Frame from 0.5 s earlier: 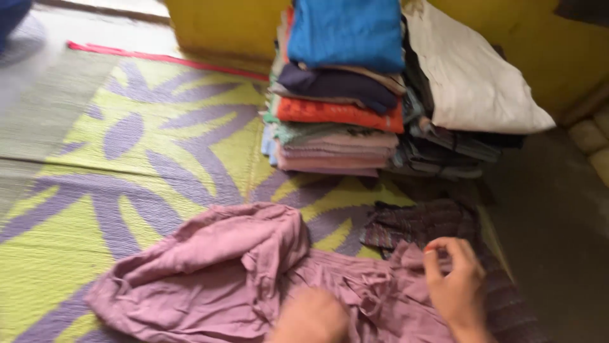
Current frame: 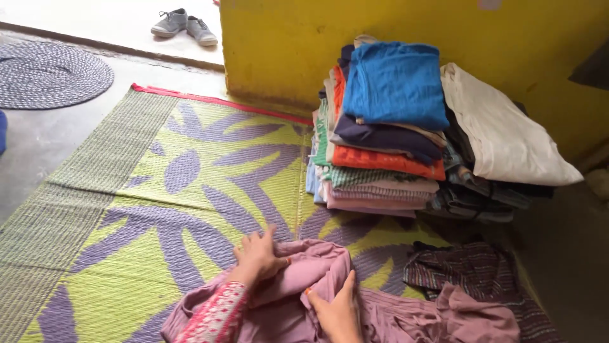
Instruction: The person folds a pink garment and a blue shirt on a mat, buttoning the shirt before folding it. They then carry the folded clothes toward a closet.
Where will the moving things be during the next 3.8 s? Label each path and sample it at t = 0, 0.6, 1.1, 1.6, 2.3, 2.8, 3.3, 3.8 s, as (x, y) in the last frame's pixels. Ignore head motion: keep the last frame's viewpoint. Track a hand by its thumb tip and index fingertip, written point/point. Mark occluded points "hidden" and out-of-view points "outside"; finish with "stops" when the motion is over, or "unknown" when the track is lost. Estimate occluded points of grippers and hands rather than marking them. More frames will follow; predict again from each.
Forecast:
pink buttoned garment: (338, 305) (311, 309) (297, 302) (288, 292) (317, 342) outside (328, 337) (308, 332)
left hand: (288, 258)/(273, 226) (174, 242)/(174, 236) (191, 275)/(168, 279) (143, 291)/(134, 281) (365, 315)/(360, 289) outside/(494, 321) (425, 322)/(422, 307) (447, 335)/(444, 323)
right hand: (313, 290)/(354, 269) (304, 323)/(308, 295) (291, 319)/(313, 287) (276, 327)/(294, 290) outside outside outside outside

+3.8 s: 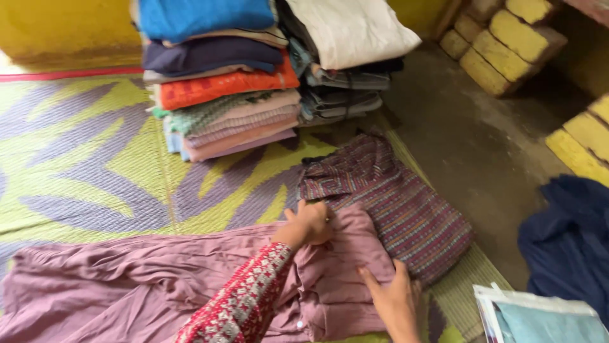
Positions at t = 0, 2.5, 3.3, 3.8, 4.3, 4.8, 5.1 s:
pink buttoned garment: (205, 286) (213, 237) (210, 248) (185, 273) (199, 272) (198, 268) (186, 269)
left hand: (332, 228)/(331, 220) (117, 256)/(120, 248) (149, 287)/(122, 286) (134, 333)/(119, 316) (154, 272)/(138, 234) (174, 326)/(173, 282) outside/(192, 310)
right hand: (371, 271)/(399, 262) (251, 271)/(258, 260) unknown

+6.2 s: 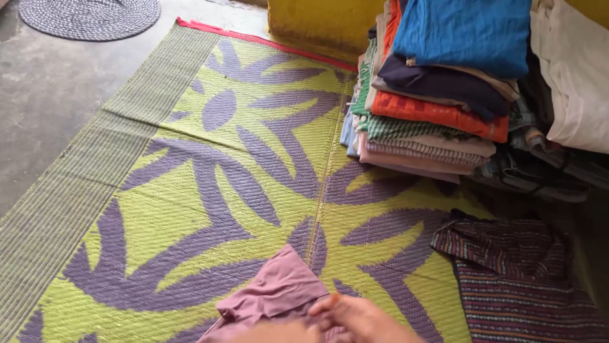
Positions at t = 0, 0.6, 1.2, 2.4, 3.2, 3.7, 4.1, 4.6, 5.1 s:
pink buttoned garment: (278, 300) (304, 307) (334, 278) (346, 270) (350, 274) (345, 266) (346, 254) (348, 249) (349, 247)
left hand: outside/(320, 323) (301, 252)/(305, 243) (325, 232)/(311, 215) (293, 293)/(285, 302) (301, 272)/(302, 292) (294, 276)/(282, 259) (315, 222)/(307, 205) (365, 261)/(355, 226) (369, 269)/(334, 215)
right hand: (335, 301)/(315, 313) (366, 328)/(370, 300) (387, 259)/(397, 251) unknown

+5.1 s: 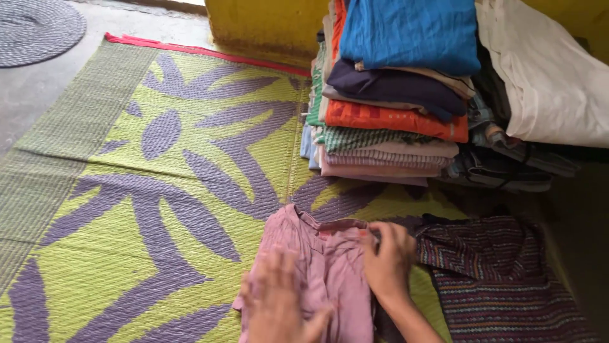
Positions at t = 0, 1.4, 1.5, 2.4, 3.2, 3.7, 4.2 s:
pink buttoned garment: (314, 281) (530, 297) (556, 295) (533, 304) stops
navy blue shirt: hidden outside outside outside (398, 296) (280, 254) (290, 249)
left hand: (336, 308)/(290, 250) (459, 283)/(444, 285) (455, 276)/(452, 253) unknown
right hand: (357, 241)/(364, 232) (592, 294)/outside (538, 321)/(560, 292) outside outside (366, 316)/(358, 304) (406, 337)/(403, 341)

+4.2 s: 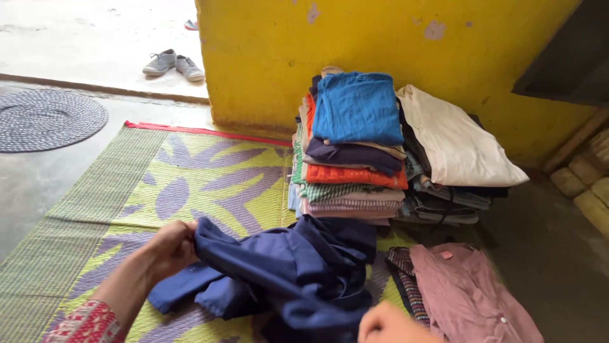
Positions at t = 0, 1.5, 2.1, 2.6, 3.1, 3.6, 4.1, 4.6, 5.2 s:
navy blue shirt: (285, 274) (301, 284) (321, 240) (359, 218) (318, 284) (289, 336) (278, 342) (281, 330) (293, 300)
left hand: (201, 230)/(205, 233) (307, 276)/(314, 258) (289, 141)/(305, 128) (174, 90)/(205, 74) (214, 209)/(217, 204) (277, 333)/(285, 318) (305, 314)/(299, 295) (305, 319)/(298, 297) (334, 224)/(327, 215)
right hand: (374, 324)/(372, 327) (315, 274)/(320, 271) (450, 171)/(454, 145) outside (454, 193)/(466, 196) (319, 339)/(325, 327) (332, 320)/(334, 323) (339, 308)/(338, 315) (329, 243)/(351, 217)

